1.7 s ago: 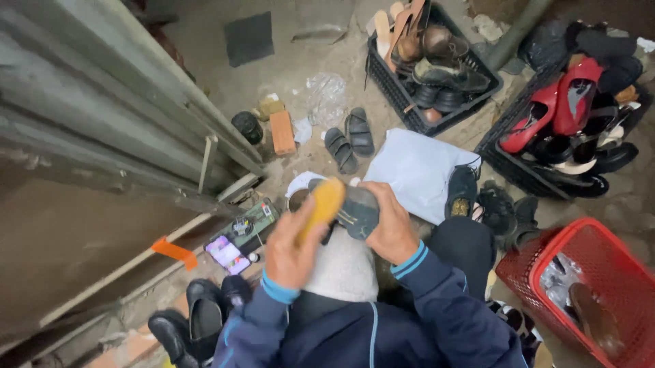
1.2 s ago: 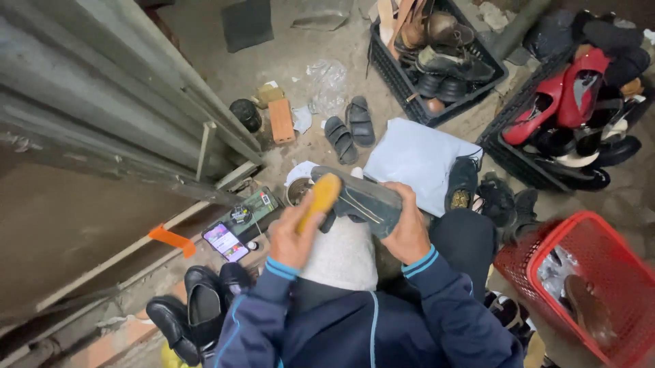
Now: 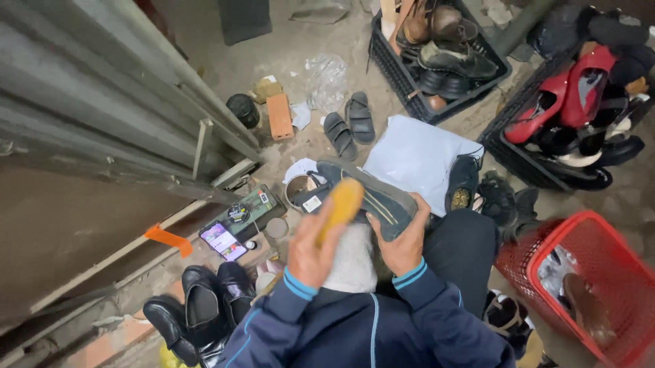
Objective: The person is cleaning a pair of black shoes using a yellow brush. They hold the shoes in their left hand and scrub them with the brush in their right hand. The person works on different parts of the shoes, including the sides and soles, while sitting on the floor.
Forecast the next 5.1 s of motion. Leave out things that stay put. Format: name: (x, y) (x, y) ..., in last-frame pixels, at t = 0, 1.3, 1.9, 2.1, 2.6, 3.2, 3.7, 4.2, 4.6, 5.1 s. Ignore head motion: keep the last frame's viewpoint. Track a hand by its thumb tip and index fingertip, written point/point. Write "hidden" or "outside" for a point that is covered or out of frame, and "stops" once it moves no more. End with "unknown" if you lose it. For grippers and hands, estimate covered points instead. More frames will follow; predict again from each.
yellow shoe brush: (341, 209) (355, 209) (327, 186) (300, 176) (353, 200) (369, 215) (327, 207) (331, 198) (352, 193) (314, 188)
black shoe with pale stitching: (368, 198) (371, 215) (375, 198) (368, 195) (377, 192) (351, 194) (358, 211) (359, 205) (375, 177) (340, 197)
left hand: (339, 229)/(330, 205) (352, 231)/(345, 203) (330, 201)/(320, 179) (304, 183)/(292, 168) (355, 213)/(345, 189) (368, 235)/(363, 212) (327, 221)/(322, 197) (329, 215)/(322, 189) (347, 216)/(337, 181) (314, 203)/(303, 182)
right hand: (372, 213)/(410, 192) (370, 219)/(399, 206) (383, 216)/(414, 198) (385, 215)/(415, 197) (377, 208)/(413, 192) (363, 220)/(402, 193) (362, 230)/(387, 207) (356, 227)/(383, 195) (390, 205)/(387, 151) (351, 212)/(350, 164)

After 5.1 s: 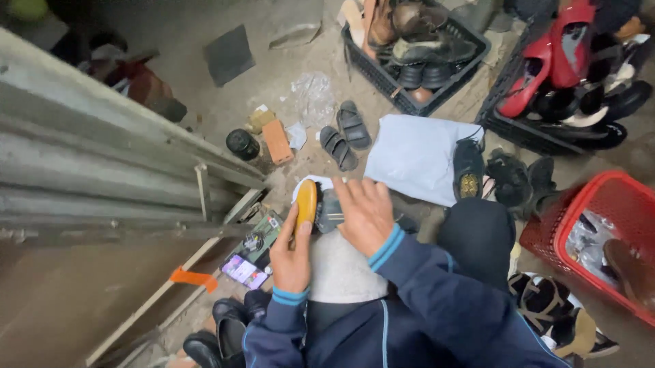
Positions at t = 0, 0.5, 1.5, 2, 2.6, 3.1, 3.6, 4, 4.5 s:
yellow shoe brush: (305, 209) (316, 226) (301, 181) (337, 222) (348, 229) (369, 238) (388, 243) (372, 223) (398, 242)
black shoe with pale stitching: (333, 212) (384, 213) (343, 171) (359, 213) (351, 210) (415, 174) (405, 170) (393, 169) (394, 191)
left hand: (306, 223)/(294, 205) (319, 240)/(307, 221) (304, 199)/(287, 173) (338, 241)/(327, 213) (350, 247)/(342, 223) (368, 254)/(363, 226) (380, 243)/(391, 228) (370, 242)/(365, 214) (408, 251)/(406, 229)
right hand: (347, 223)/(335, 179) (343, 222)/(331, 192) (342, 167)/(368, 141) (368, 255)/(378, 199) (371, 215)/(368, 199) (433, 195)/(402, 184) (419, 191)/(414, 175) (414, 167)/(418, 163) (413, 187)/(415, 175)

